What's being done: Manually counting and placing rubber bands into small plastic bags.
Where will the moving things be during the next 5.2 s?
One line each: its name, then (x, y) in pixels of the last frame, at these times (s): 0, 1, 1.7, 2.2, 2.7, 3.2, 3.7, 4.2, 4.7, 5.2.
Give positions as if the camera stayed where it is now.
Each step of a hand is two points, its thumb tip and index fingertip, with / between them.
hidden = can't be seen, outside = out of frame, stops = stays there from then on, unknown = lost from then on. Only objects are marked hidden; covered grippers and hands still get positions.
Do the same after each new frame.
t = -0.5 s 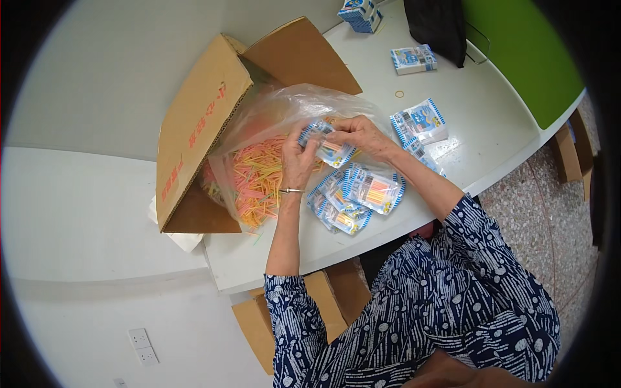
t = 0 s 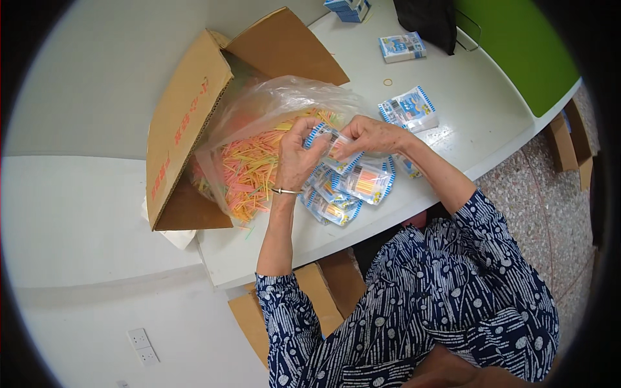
blue and white plastic packet: (333, 148) (356, 179) stops
blue and white plastic packet: (407, 164) (407, 156) (376, 162) (363, 159) (357, 164) (353, 164) (340, 132) (342, 134) (346, 143) (347, 144)
left hand: (329, 137)/(323, 127) (377, 156)/(368, 132) (353, 153)/(352, 150) (336, 129)/(321, 110) (327, 129)/(318, 127) (311, 120)/(306, 121) (291, 122)/(300, 120) (291, 124)/(294, 119) (282, 123)/(286, 119) (283, 126)/(289, 124)
right hand: (337, 156)/(338, 159) (414, 155)/(419, 148) (380, 155)/(384, 156) (367, 150)/(366, 145) (364, 151)/(370, 149) (363, 151)/(365, 147) (342, 127)/(339, 136) (343, 131)/(343, 138) (347, 139)/(349, 146) (348, 141)/(352, 150)

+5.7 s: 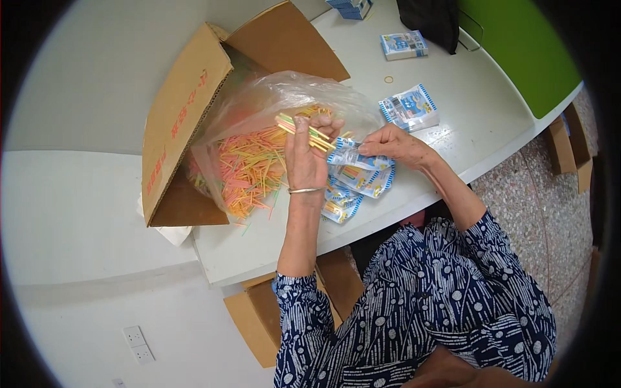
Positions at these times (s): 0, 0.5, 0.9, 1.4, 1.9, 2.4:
bunch of colorful rubber bands: (305, 133) (312, 135) (320, 136) (324, 134) (318, 127) (326, 130)
left hand: (296, 119)/(317, 119) (315, 122)/(337, 120) (323, 128)/(343, 124) (336, 129)/(350, 125) (313, 118)/(334, 119) (319, 124)/(323, 112)
right hand: (361, 151)/(356, 157) (365, 154)/(362, 161) (367, 156)/(374, 169) (366, 152)/(377, 165) (356, 146)/(352, 155) (353, 140)/(348, 149)

